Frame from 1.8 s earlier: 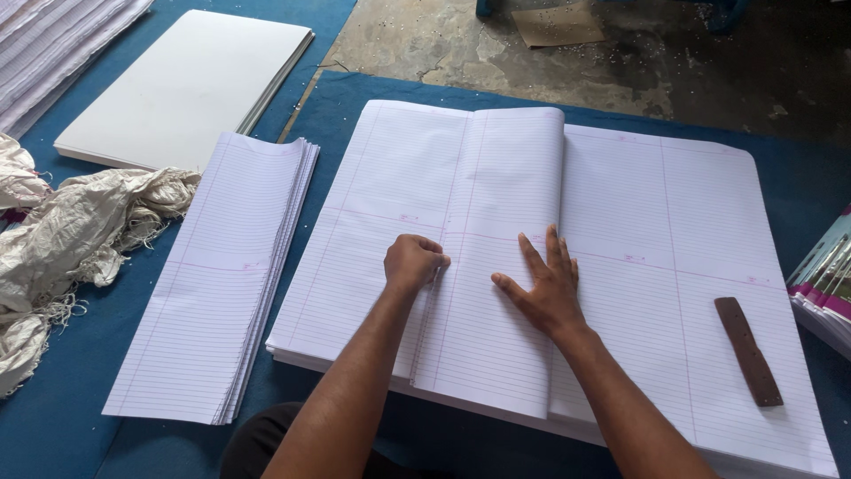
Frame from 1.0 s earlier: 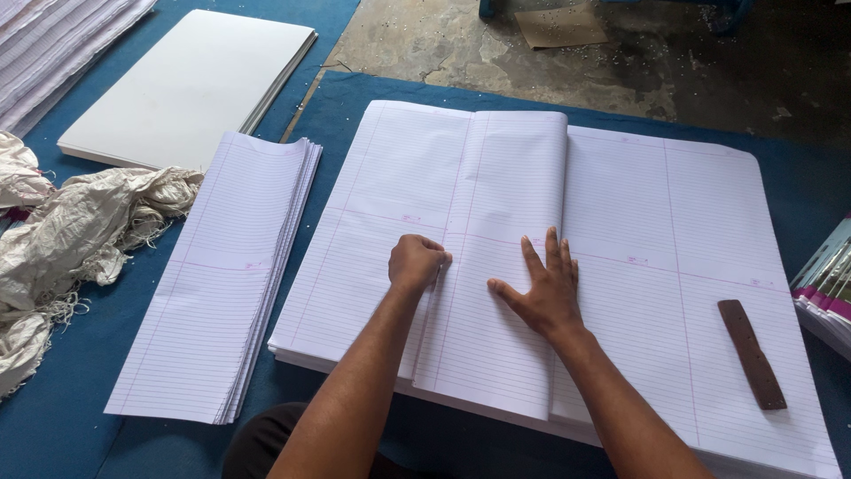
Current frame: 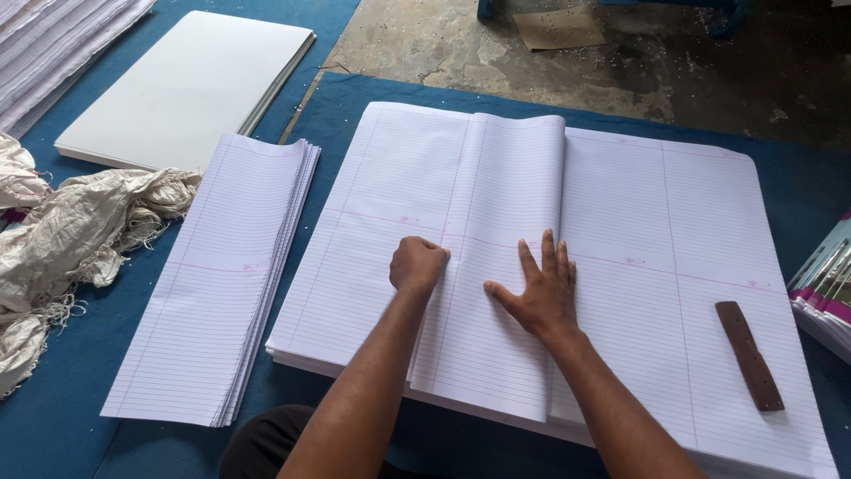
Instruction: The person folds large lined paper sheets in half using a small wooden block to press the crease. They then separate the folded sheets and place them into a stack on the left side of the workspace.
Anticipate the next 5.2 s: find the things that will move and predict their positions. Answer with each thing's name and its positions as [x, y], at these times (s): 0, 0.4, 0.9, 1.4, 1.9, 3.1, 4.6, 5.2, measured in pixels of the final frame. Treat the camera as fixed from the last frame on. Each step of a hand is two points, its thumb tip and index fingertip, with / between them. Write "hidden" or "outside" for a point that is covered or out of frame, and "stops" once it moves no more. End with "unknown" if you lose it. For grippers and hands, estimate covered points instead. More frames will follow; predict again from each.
dark wooden block: [749, 355] [749, 355] [749, 355] [749, 358] [731, 347] [559, 285] [566, 121] [565, 150]
bundle of large lined paper sheets: [495, 257] [495, 256] [496, 252] [496, 256] [499, 255] [503, 248] [507, 232] [508, 239]
left hand: [448, 253]/[440, 256] [443, 253]/[437, 251] [455, 255]/[459, 256] [472, 293]/[493, 239] [474, 290]/[493, 239] [474, 274]/[473, 206] [477, 245]/[477, 199] [476, 247]/[480, 203]
right hand: [485, 287]/[523, 244] [489, 285]/[524, 243] [635, 271]/[653, 242] [739, 340]/[758, 340] [718, 338]/[732, 344] [554, 308]/[544, 281] [565, 141]/[573, 124] [563, 171]/[565, 152]

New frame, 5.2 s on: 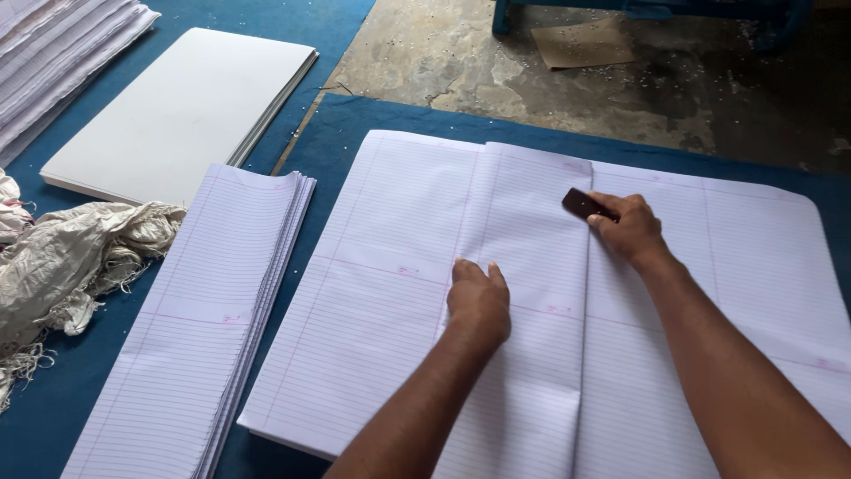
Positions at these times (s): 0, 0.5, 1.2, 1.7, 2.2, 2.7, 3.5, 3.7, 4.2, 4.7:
dark wooden block: [594, 209] [581, 280] [584, 429] outside outside outside outside outside stops
bundle of large lined paper sheets: [523, 306] [512, 315] [512, 321] [509, 319] [511, 321] [509, 320] [512, 325] [514, 331] [512, 330] [518, 324]
left hand: [484, 314]/[490, 260] [476, 358]/[488, 294] [472, 355]/[472, 307] [472, 357]/[469, 309] [471, 358]/[467, 308] [473, 358]/[470, 308] [493, 371]/[503, 338] [566, 419]/[537, 363] [575, 392]/[547, 327] [551, 324]/[550, 305]
right hand: [589, 220]/[590, 196] [572, 282]/[569, 254] [566, 399]/[558, 365] outside/[548, 461] outside [711, 466]/[693, 426] outside outside [812, 422]/[826, 396] [616, 414]/[615, 387]

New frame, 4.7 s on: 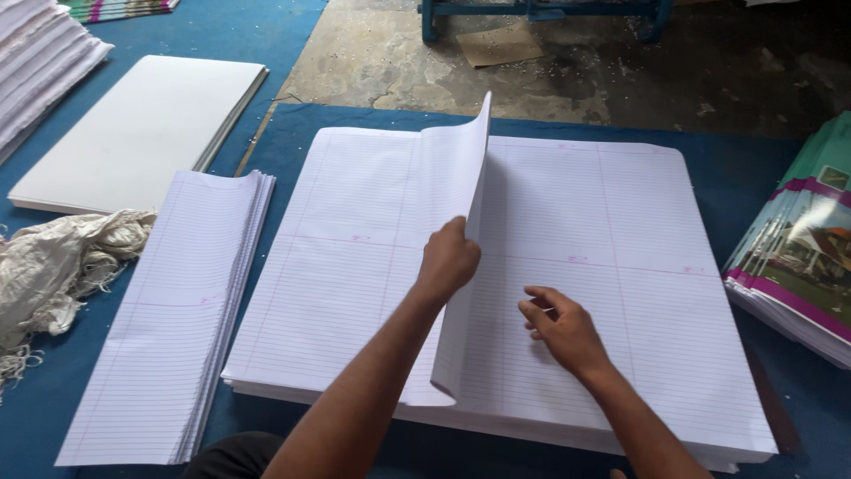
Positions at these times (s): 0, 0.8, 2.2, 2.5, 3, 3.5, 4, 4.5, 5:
bundle of large lined paper sheets: [445, 249] [380, 248] [169, 297] [181, 300] [188, 300] [181, 300] [181, 291] stops
left hand: [468, 244]/[470, 233] [331, 251]/[320, 242] [102, 318]/[93, 295] [119, 319]/[111, 297] [118, 320]/[103, 308] [124, 315]/[111, 309] [205, 291]/[204, 274] [347, 325]/[355, 307] [443, 331]/[455, 316]
right hand: [522, 304]/[527, 293] [403, 302]/[415, 294] [150, 368]/[178, 341] [164, 370]/[196, 343] [141, 354]/[216, 316] [124, 355]/[185, 331] [226, 299]/[252, 270] [420, 324]/[424, 311] [563, 332]/[571, 315]

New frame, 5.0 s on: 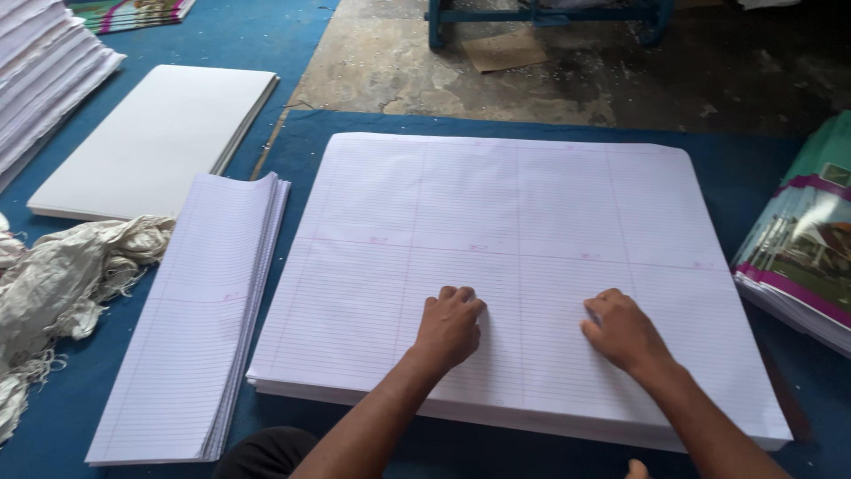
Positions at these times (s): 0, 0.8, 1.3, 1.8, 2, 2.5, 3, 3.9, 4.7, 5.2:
left hand: [469, 324]/[479, 309] [603, 345]/[606, 330] [659, 328]/[654, 315] [676, 318]/[666, 298] [684, 311]/[664, 288] [678, 276]/[656, 271] [657, 245]/[645, 253] [644, 228]/[645, 238] [699, 246]/[666, 245] [695, 247]/[674, 246]
right hand: [585, 324]/[591, 308] [742, 369]/[749, 370] [756, 393]/[763, 399] [762, 391]/[764, 391] [772, 402]/[764, 422] [760, 411]/[773, 427] [736, 420]/[760, 432] [740, 416]/[763, 428] stops

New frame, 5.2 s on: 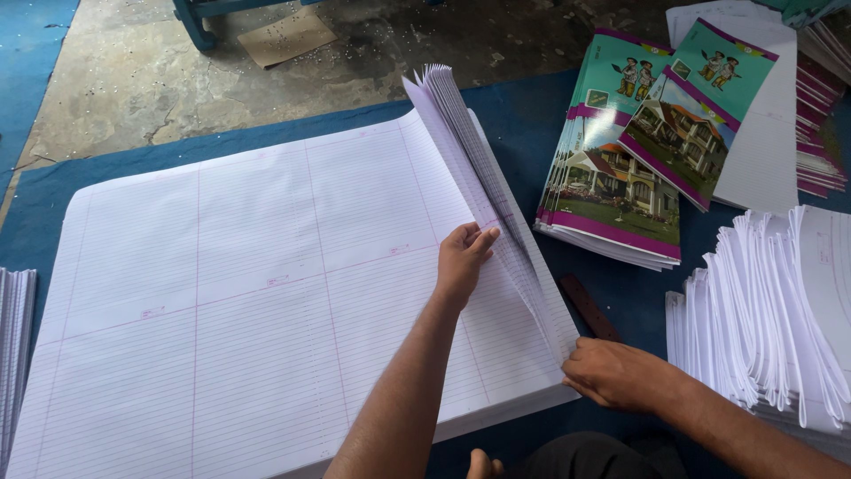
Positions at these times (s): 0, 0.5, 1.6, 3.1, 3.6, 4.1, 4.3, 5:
left hand: [495, 228]/[486, 226] [497, 236]/[492, 221] [500, 242]/[484, 221] [500, 240]/[498, 246] [493, 228]/[466, 212] [575, 366]/[581, 391] [554, 379]/[565, 405] [305, 448]/[322, 439]
right hand: [564, 386]/[586, 389] [563, 385]/[583, 386] [561, 386]/[584, 388] [529, 312]/[553, 301] [535, 272]/[546, 254] [557, 284]/[550, 257] [561, 282]/[551, 257] [563, 297]/[562, 265]

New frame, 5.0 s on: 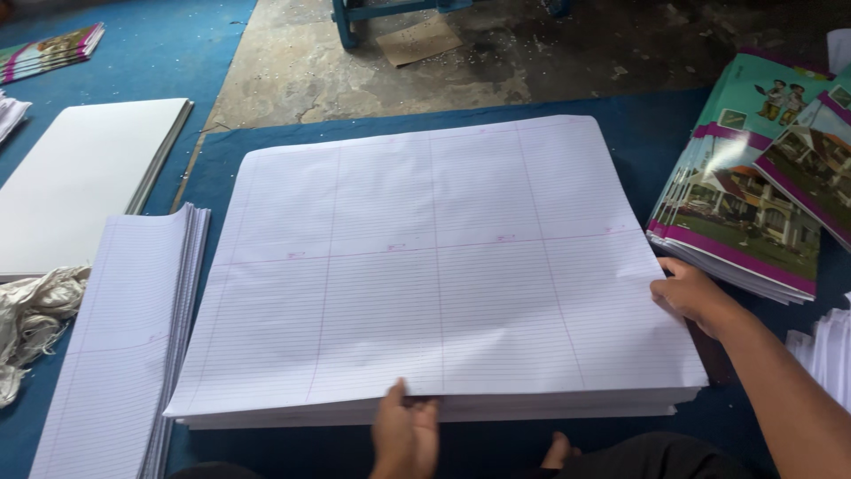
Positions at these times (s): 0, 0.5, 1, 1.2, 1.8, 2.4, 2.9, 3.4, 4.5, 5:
bundle of large lined paper sheets: [437, 253] [438, 250] [440, 251] [443, 247] [439, 245] [439, 244] [443, 242] [468, 243] [463, 242] [453, 244]
left hand: [396, 382]/[409, 380] [200, 380]/[215, 372] [179, 346]/[192, 364] [203, 309]/[203, 316] [207, 290]/[204, 290] [204, 286]/[203, 283] [215, 289]/[213, 295] [238, 292]/[236, 296] [293, 283]/[289, 269] [416, 246]/[416, 261]
right hand: [650, 293]/[651, 265] [653, 291]/[655, 267] [650, 269]/[662, 254] [648, 252]/[661, 244] [655, 250]/[657, 250] [654, 251]/[659, 249] [669, 230]/[678, 238] [698, 231]/[707, 239] [507, 235]/[518, 244] [418, 254]/[428, 264]

